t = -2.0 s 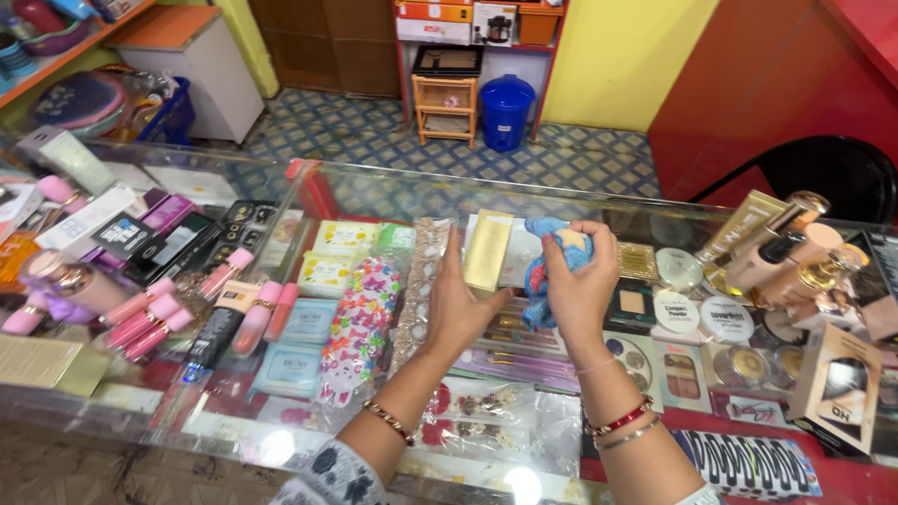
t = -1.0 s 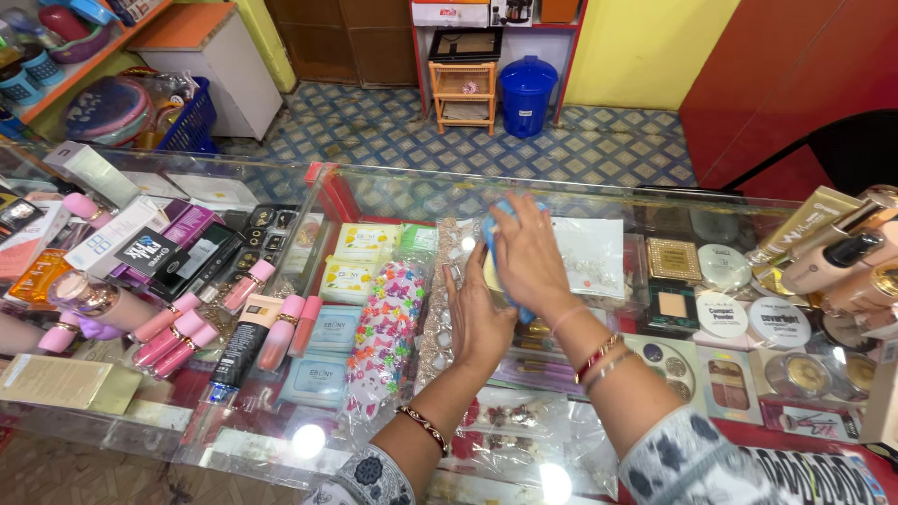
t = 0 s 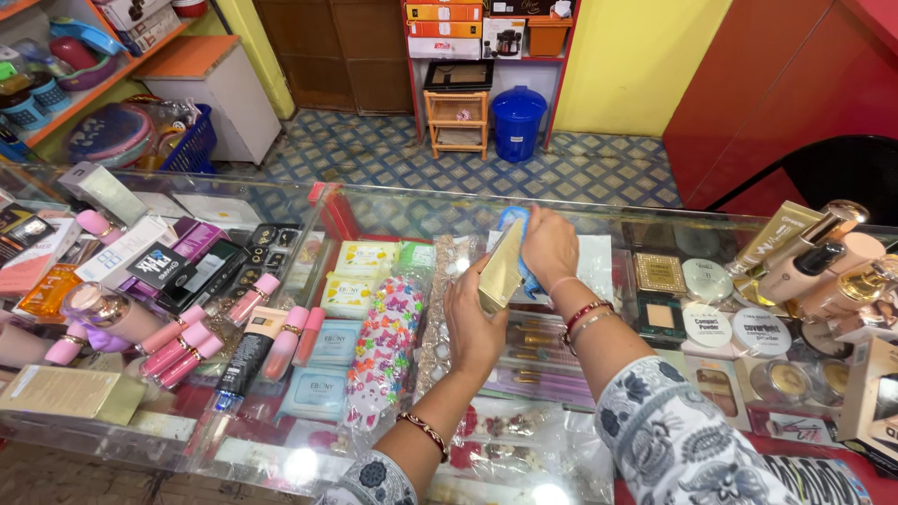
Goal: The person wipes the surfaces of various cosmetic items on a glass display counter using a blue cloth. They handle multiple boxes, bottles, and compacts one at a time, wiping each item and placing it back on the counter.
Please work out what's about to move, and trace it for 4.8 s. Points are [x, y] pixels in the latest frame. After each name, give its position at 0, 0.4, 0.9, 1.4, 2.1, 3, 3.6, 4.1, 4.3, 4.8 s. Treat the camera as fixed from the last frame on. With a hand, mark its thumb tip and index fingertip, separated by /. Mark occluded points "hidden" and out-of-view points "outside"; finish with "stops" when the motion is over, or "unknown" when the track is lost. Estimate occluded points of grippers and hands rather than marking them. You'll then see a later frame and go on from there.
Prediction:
gold cosmetic box: [502, 265] [513, 272] [492, 293] [489, 292] [501, 280] [496, 287] [516, 248] [494, 289] [496, 283] [522, 279]
blue cloth: [521, 245] [548, 260] [506, 255] [503, 254] [508, 241] [507, 248] [492, 268] [503, 251] [504, 249] [551, 273]
left hand: [505, 309]/[488, 258] [517, 303]/[482, 251] [510, 317]/[484, 273] [507, 309]/[487, 277] [518, 308]/[488, 266] [516, 317]/[487, 268] [494, 294]/[487, 296] [509, 319]/[485, 269] [514, 315]/[489, 267] [523, 303]/[513, 265]
right hand: [532, 205]/[531, 223] [561, 224]/[560, 235] [498, 265]/[499, 236] [498, 264]/[503, 230] [511, 225]/[520, 200] [504, 236]/[513, 207] [488, 293]/[494, 255] [496, 246]/[502, 214] [505, 228]/[511, 218] [558, 237]/[565, 251]

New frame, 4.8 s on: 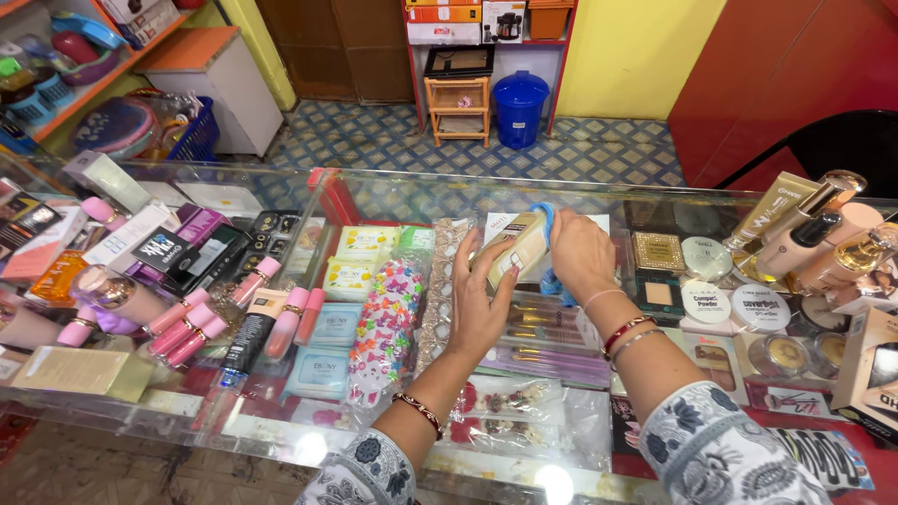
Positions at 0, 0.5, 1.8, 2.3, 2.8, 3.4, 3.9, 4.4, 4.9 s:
gold cosmetic box: [516, 251] [523, 226] [488, 265] [487, 266] [482, 267] [495, 255] [515, 252] [492, 268] [495, 264]
blue cloth: [547, 247] [491, 246] [506, 226] [503, 227] [495, 237] [516, 229] [548, 224] [496, 235] [507, 241]
left hand: [518, 276]/[507, 237] [495, 276]/[477, 252] [502, 288]/[482, 244] [495, 289]/[482, 245] [494, 279]/[481, 255] [512, 283]/[490, 240] [525, 287]/[505, 234] [507, 292]/[484, 257] [509, 302]/[486, 245]
right hand: [554, 211]/[561, 225] [484, 258]/[483, 229] [495, 234]/[502, 204] [495, 235]/[509, 204] [487, 249]/[494, 215] [516, 202]/[524, 198] [553, 196]/[557, 198] [495, 250]/[498, 218] [502, 218]/[517, 185]

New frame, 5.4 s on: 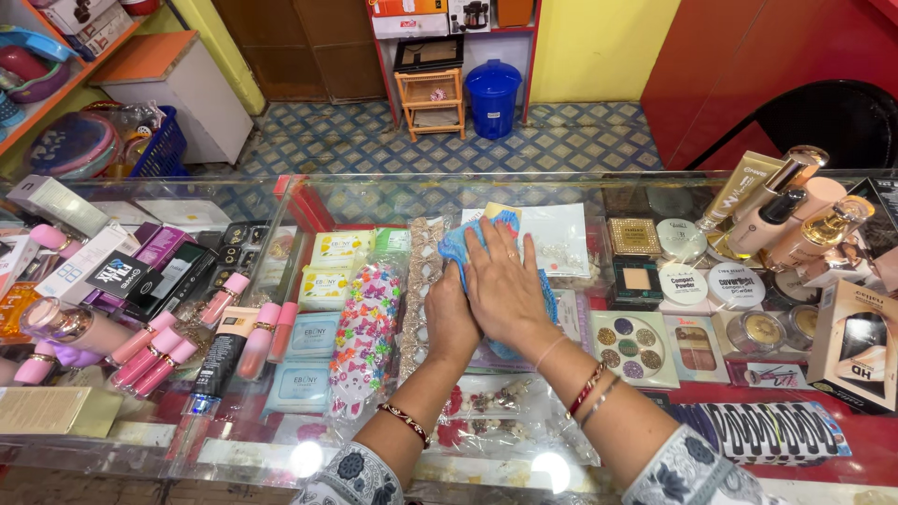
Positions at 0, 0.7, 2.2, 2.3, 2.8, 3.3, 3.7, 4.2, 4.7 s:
gold cosmetic box: [495, 217] [476, 254] [480, 243] [478, 243] [494, 234] [490, 236] [483, 243] [512, 256] [478, 248]
blue cloth: [474, 247] [498, 248] [487, 239] [485, 231] [520, 230] [502, 226] [545, 268] [549, 240] [511, 243]
left hand: [476, 276]/[467, 276] [498, 297]/[469, 244] [506, 251]/[491, 212] [506, 251]/[488, 215] [520, 258]/[495, 212] [509, 258]/[495, 216] [490, 243]/[451, 195] [511, 298]/[493, 249] [520, 268]/[495, 228]
right hand: [469, 268]/[474, 232] [493, 195]/[499, 198] [490, 248]/[484, 239] [485, 231]/[491, 219] [528, 240]/[530, 233] [501, 213]/[504, 212] [558, 208]/[563, 205] [555, 207]/[543, 206] [505, 255]/[503, 244]

